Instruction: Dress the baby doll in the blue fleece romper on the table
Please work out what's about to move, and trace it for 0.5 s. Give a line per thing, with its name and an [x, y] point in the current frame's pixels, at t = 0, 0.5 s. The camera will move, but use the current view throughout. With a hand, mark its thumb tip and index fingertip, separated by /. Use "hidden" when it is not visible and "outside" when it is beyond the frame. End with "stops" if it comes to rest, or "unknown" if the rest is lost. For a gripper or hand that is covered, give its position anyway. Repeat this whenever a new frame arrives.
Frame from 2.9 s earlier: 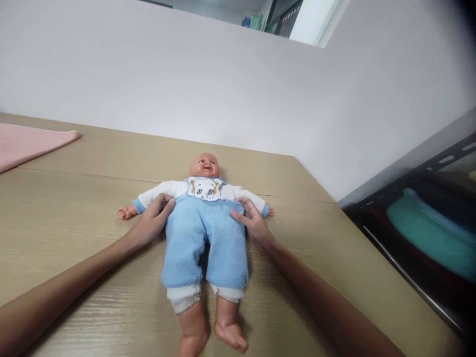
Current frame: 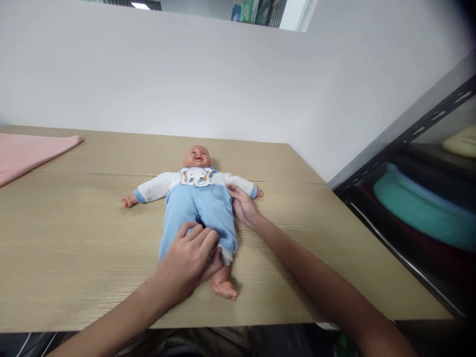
left hand: [216, 244]/[216, 251] [194, 250]/[203, 252]

